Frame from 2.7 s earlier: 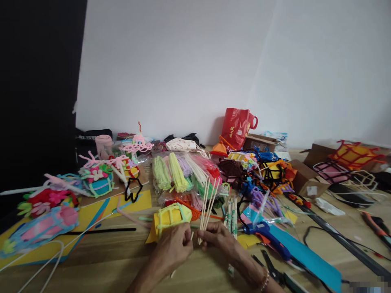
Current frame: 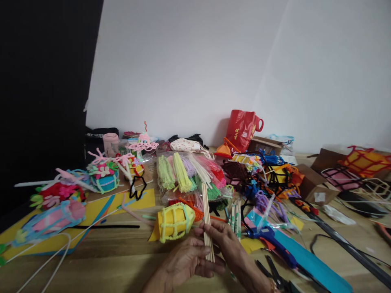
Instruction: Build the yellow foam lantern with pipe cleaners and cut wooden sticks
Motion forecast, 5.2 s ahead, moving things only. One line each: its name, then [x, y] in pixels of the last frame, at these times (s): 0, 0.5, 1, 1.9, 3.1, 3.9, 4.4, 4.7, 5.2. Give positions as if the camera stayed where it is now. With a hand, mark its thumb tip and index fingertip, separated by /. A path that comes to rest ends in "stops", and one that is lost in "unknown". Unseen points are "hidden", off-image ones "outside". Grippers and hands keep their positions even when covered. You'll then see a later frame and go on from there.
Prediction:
bundle of wooden sticks: [207, 222] [207, 222] [207, 221] [209, 221] [210, 220] [205, 221] [204, 221] [203, 220] [198, 211]
black cutting pliers: [277, 277] [277, 277] [277, 277] [277, 277] [277, 277] [277, 277] [270, 270] [265, 266] [218, 212]
left hand: [213, 250]/[214, 251] [215, 251]/[215, 251] [213, 249]/[213, 252] [211, 247]/[211, 247] [214, 243]/[211, 242] [209, 238]/[208, 246] [209, 239]/[208, 246] [208, 238]/[207, 247] [205, 229]/[207, 233]
right hand: [203, 225]/[200, 235] [203, 225]/[200, 235] [204, 224]/[198, 230] [204, 232]/[198, 232] [204, 231]/[202, 234] [297, 287]/[283, 275] unknown

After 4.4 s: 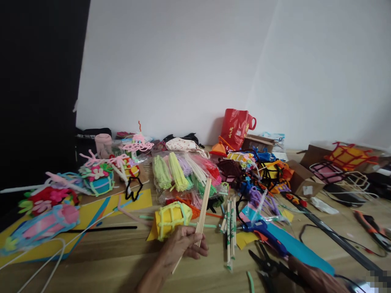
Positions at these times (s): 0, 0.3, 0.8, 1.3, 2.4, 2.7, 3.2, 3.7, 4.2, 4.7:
bundle of wooden sticks: [202, 218] [200, 217] [196, 209] [198, 207] [199, 206] [196, 214] [196, 217] [201, 219] stops
black cutting pliers: [264, 260] [259, 256] [214, 209] [205, 213] [205, 218] [217, 213] [220, 229] stops
left hand: [207, 235]/[206, 242] [206, 234]/[205, 243] [202, 225]/[205, 230] [202, 219]/[205, 231] [203, 221]/[205, 231] [201, 227]/[202, 233] [199, 230]/[200, 237] [201, 236]/[204, 243] [202, 236]/[201, 246] [202, 236]/[204, 243]

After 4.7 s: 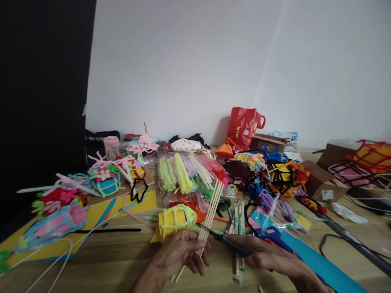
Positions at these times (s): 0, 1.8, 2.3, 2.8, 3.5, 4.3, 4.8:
right hand: [248, 259]/[227, 237] [249, 265]/[228, 240] [245, 262]/[227, 237] [246, 269]/[225, 239] [245, 269]/[224, 237] [242, 271]/[223, 240] [242, 274]/[223, 239]

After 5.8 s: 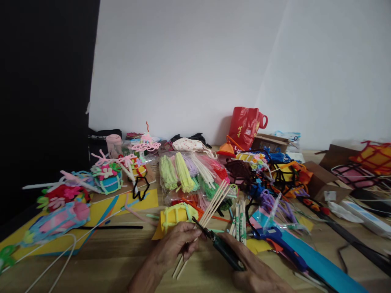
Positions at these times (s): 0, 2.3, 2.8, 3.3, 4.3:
bundle of wooden sticks: [200, 227] [198, 233] [199, 232] [198, 232] [196, 236]
black cutting pliers: [221, 245] hidden hidden [215, 252] [215, 255]

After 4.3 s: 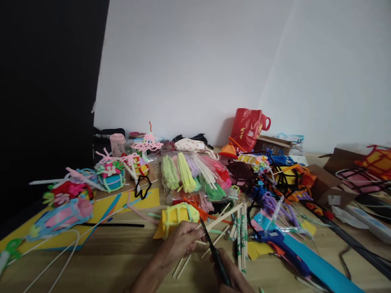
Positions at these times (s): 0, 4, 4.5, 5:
bundle of wooden sticks: [198, 236] [195, 242] [193, 243] [190, 247]
left hand: [209, 229]/[203, 243] [207, 236]/[204, 249] [206, 238]/[203, 249] [207, 233]/[203, 242]

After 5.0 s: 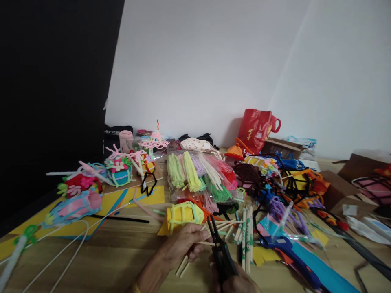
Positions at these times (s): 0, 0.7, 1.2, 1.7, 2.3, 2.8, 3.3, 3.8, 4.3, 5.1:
bundle of wooden sticks: [194, 247] [197, 249] [197, 250] [189, 255] [186, 261] [192, 258] [189, 255] [186, 251] [183, 257] [201, 244]
black cutting pliers: [221, 251] [230, 236] [236, 233] [241, 233] [240, 233] [240, 233] [241, 233] [242, 233] [242, 233] [252, 223]
left hand: [212, 234]/[208, 243] [213, 233]/[218, 240] [212, 238]/[217, 240] [197, 246]/[200, 244] [188, 243]/[189, 253] [203, 253]/[191, 254] [181, 254]/[195, 243] [184, 243]/[186, 250] [187, 242]/[189, 247] [201, 247]/[204, 251]
right hand: [223, 288]/[213, 267] [227, 269]/[214, 242] [243, 253]/[225, 235] [246, 247]/[230, 228] [246, 250]/[229, 229] [245, 250]/[230, 229] [244, 250]/[235, 230] [247, 251]/[235, 228] [245, 250]/[234, 227] [256, 237]/[244, 218]

